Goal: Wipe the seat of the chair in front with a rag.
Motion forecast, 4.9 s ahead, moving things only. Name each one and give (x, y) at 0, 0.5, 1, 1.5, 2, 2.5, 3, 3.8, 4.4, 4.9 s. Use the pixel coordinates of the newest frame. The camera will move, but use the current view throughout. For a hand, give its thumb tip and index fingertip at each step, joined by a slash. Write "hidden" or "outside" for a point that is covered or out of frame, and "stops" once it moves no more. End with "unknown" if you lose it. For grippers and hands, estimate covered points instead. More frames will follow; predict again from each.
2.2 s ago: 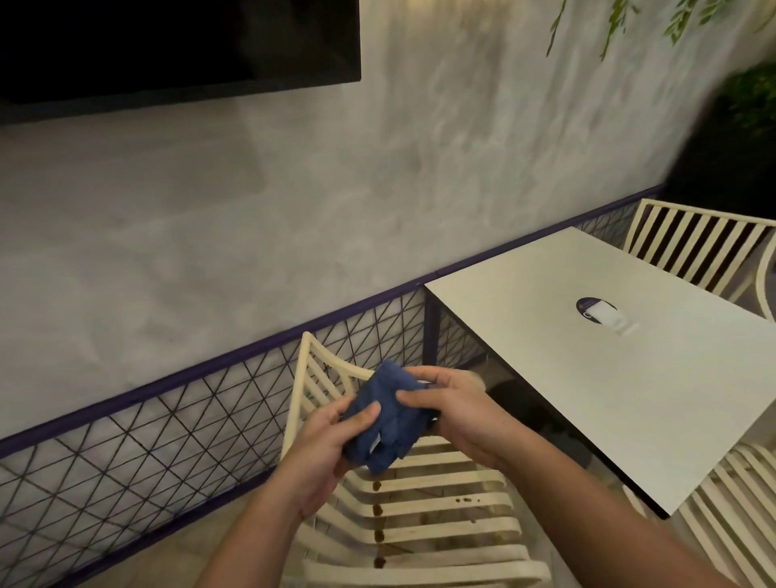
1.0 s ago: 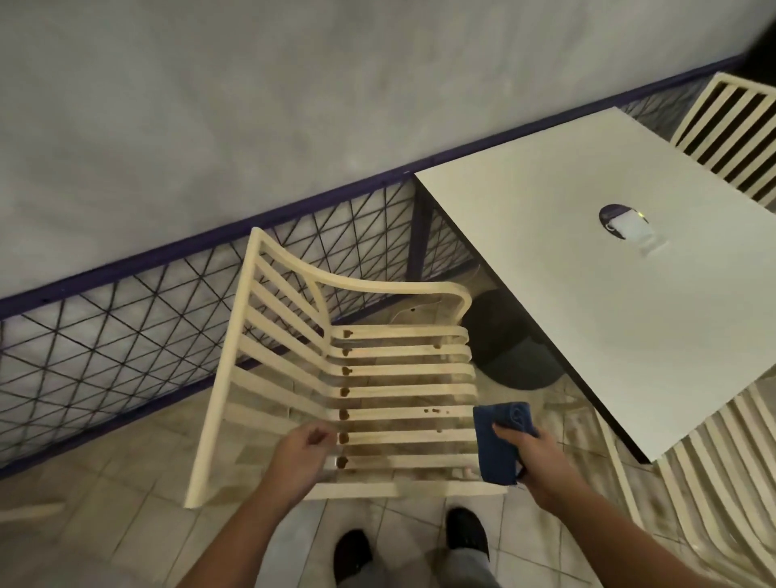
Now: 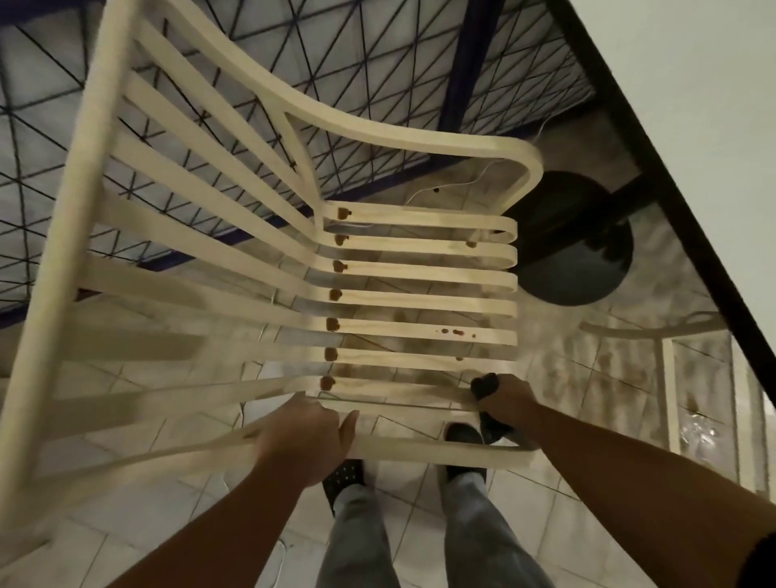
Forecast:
blue rag: (487, 406) (434, 410) (346, 392) (394, 401) (376, 390) (354, 392) (344, 393) (367, 393) (378, 397) (325, 382)
left hand: (359, 407)/(328, 424) (356, 407)/(325, 438) stops
right hand: (475, 398)/(486, 398) (428, 401)/(430, 396) (348, 390)/(350, 387) (403, 393)/(405, 395) (371, 389)/(380, 387) (356, 387)/(365, 387) (344, 385)/(351, 391) (369, 386)/(375, 389) (377, 392)/(385, 391) (331, 381)/(339, 382)

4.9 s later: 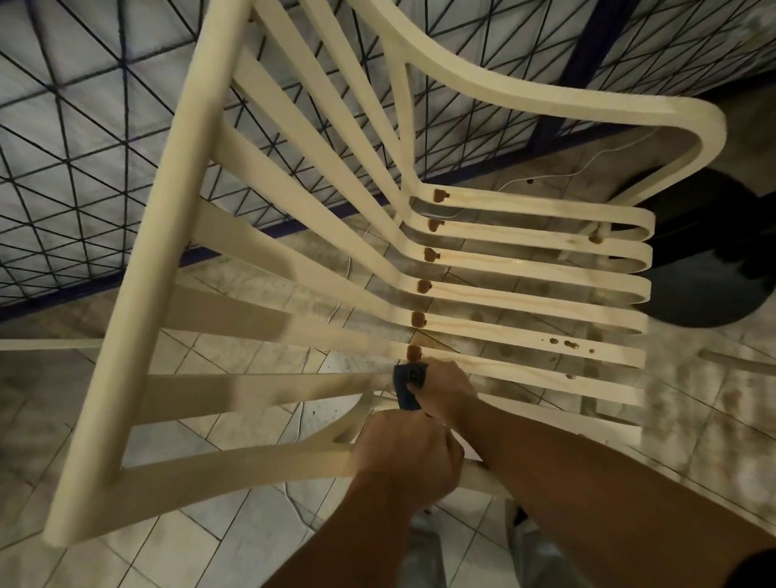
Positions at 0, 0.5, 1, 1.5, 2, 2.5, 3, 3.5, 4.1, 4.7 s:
blue rag: (407, 384) (512, 414) (448, 402) (575, 431) (641, 412) (570, 395) (477, 376) (452, 373) (434, 376) (492, 386)
right hand: (414, 383)/(422, 386) (513, 407)/(525, 410) (451, 392)/(463, 391) (572, 422)/(586, 422) (637, 405)/(651, 417) (566, 387)/(585, 398) (469, 368)/(484, 367) (456, 367)/(469, 370) (439, 369)/(449, 377) (494, 381)/(506, 388)

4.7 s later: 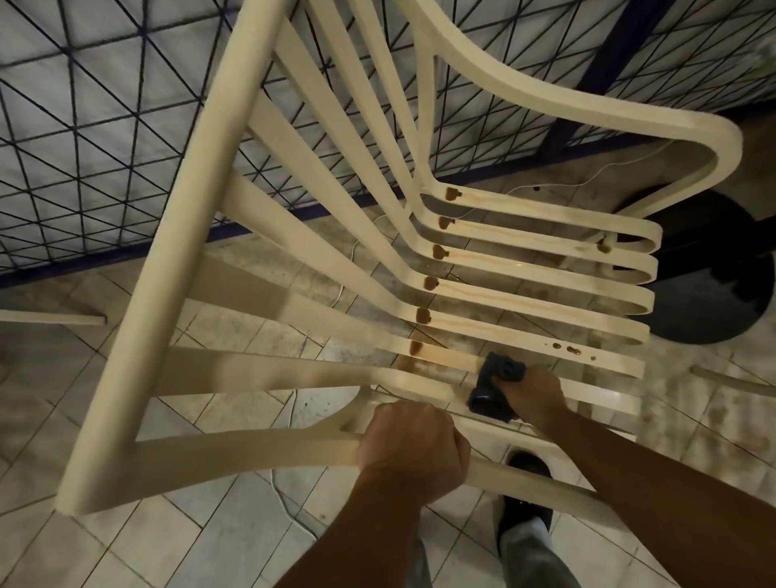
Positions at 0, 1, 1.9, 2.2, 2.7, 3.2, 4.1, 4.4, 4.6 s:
blue rag: (492, 387) (424, 358) (435, 370) (415, 358) (470, 376) (412, 363) (420, 373) (500, 410) (579, 425)
left hand: (460, 423)/(428, 448) (458, 421)/(429, 450) (461, 422)/(429, 449) (460, 424)/(427, 453) (476, 419)/(430, 435) (472, 419)/(434, 437) (472, 420)/(430, 435) (478, 422)/(432, 435) (482, 420)/(433, 437)
right hand: (495, 382)/(506, 389) (429, 354)/(437, 354) (432, 361)/(446, 365) (416, 351)/(427, 354) (467, 370)/(475, 374) (412, 356)/(424, 359) (433, 370)/(436, 371) (500, 402)/(504, 401) (567, 421)/(577, 419)

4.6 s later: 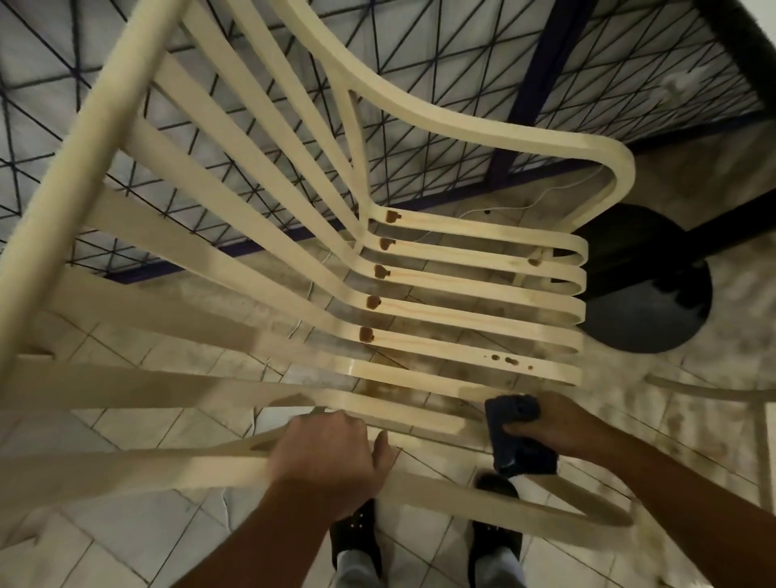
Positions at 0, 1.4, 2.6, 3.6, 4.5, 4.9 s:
blue rag: (517, 435) (405, 358) (381, 349) (392, 343) (406, 350) (352, 340)
right hand: (505, 432)/(515, 429) (399, 351)/(403, 358) (373, 350)/(376, 356) (380, 352)/(383, 357) (399, 362)/(397, 367) (351, 346)/(353, 355)

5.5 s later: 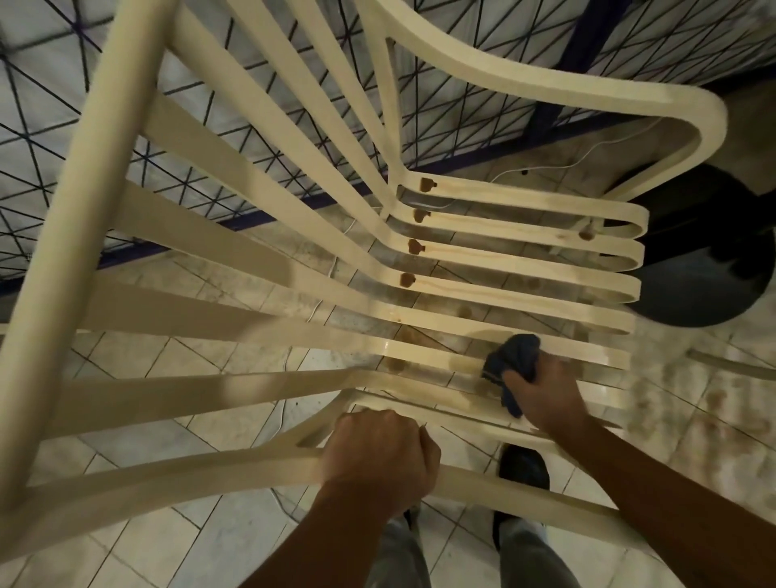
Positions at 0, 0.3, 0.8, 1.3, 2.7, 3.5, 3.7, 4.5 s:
blue rag: (512, 367) (410, 348) (403, 352) (447, 368) (388, 316) (528, 394) (605, 406) hidden
right hand: (494, 374)/(501, 379) (405, 355)/(408, 362) (410, 356)/(405, 357) (447, 387)/(446, 385) (380, 315)/(382, 336) (532, 395)/(521, 385) (623, 407)/(598, 381) unknown

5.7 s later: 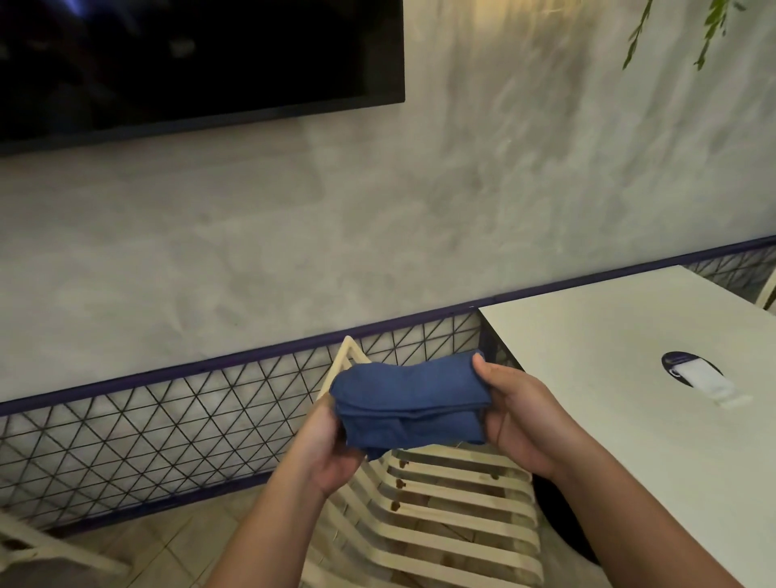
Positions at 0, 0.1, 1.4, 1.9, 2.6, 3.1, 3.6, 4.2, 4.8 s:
blue rag: (410, 402) (412, 399) (432, 371) (414, 375) (441, 349) (445, 369) (423, 383) (414, 430) (481, 536)
left hand: (356, 377)/(375, 381) (355, 378)/(370, 363) (419, 358)/(413, 339) (408, 366)/(408, 324) (427, 306)/(426, 321) (420, 360)/(416, 353) (394, 374)/(392, 373) (340, 414)/(341, 416) (328, 407)/(322, 379)
right hand: (473, 359)/(447, 365) (469, 358)/(448, 359) (424, 369)/(449, 291) (417, 366)/(457, 300) (447, 318)/(434, 330) (457, 344)/(430, 356) (404, 362)/(413, 366) (405, 412)/(410, 414) (478, 525)/(488, 527)

